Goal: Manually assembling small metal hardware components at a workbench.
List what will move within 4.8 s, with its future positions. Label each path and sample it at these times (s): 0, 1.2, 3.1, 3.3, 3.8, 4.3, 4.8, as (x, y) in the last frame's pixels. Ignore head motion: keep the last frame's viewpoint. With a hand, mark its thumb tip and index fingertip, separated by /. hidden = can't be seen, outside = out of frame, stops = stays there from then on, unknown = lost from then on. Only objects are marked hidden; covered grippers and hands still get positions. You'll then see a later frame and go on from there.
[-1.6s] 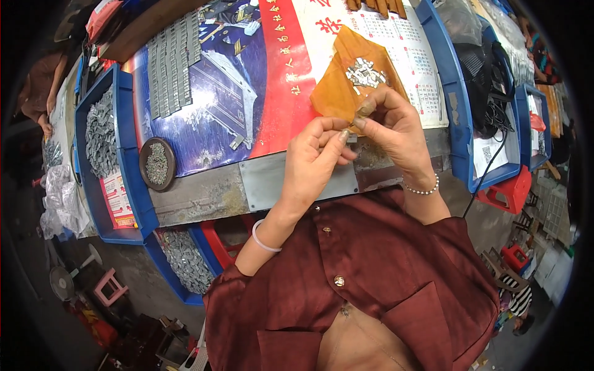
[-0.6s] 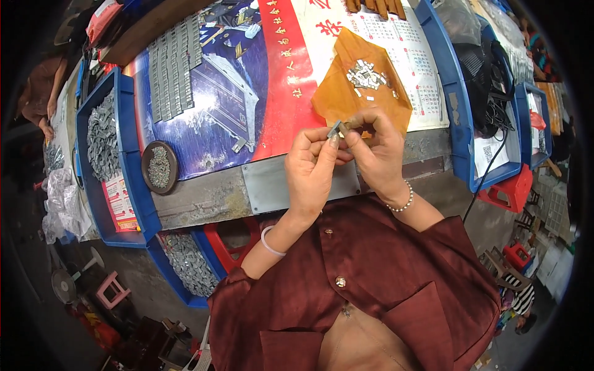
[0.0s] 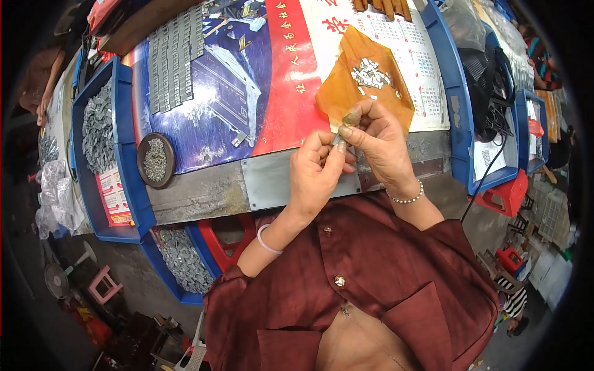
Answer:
small gray metal housing: (338, 140) (305, 144) (204, 56) hidden hidden hidden hidden
small gray metal housing: (239, 140) (239, 140) (239, 140) (239, 140) (234, 140) (268, 166) (306, 174)
left hand: (340, 143)/(341, 142) (293, 163)/(295, 150) outside (203, 364)/(182, 363) (234, 190)/(229, 170) (266, 169)/(269, 151) (307, 178)/(305, 164)
right hand: (345, 131)/(349, 117) (323, 144)/(318, 134) (212, 56)/(210, 49) (233, 101)/(226, 91) (248, 144)/(236, 135) (288, 172)/(279, 156) (382, 111)/(381, 99)

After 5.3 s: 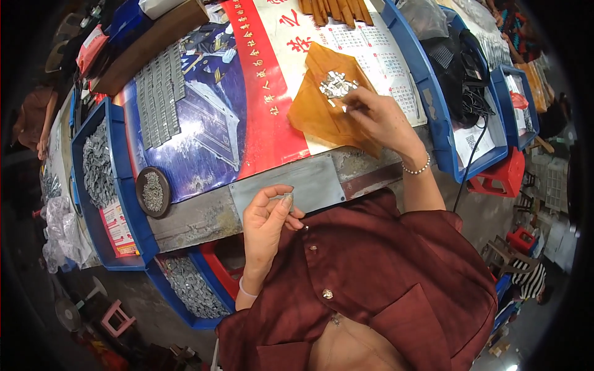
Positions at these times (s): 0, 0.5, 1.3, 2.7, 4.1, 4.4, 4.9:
small gray metal housing: (287, 197) (302, 191) (311, 186) (294, 173) (285, 183) (281, 186) (272, 185)
left hand: (287, 199)/(288, 188) (301, 192)/(303, 186) (312, 178)/(314, 183) (300, 174)/(300, 167) (288, 184)/(281, 168) (288, 190)/(282, 177) (281, 189)/(267, 180)
right hand: (357, 114)/(349, 104) (350, 113)/(346, 102) (331, 183)/(326, 175) (314, 160)/(306, 152) (300, 177)/(301, 158) (291, 178)/(290, 163) (286, 180)/(285, 165)

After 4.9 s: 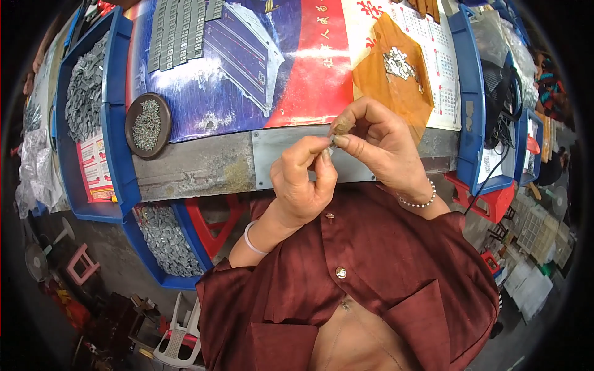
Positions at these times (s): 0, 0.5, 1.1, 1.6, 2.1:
small gray metal housing: (330, 146) (323, 143) (323, 143) (320, 143) (313, 145)
left hand: (323, 151)/(317, 137) (321, 150)/(311, 127) (323, 149)/(314, 128) (319, 153)/(307, 123) (310, 152)/(300, 122)
right hand: (337, 143)/(340, 126) (331, 138)/(334, 128) (334, 140)/(332, 128) (330, 136)/(329, 120) (324, 142)/(319, 123)

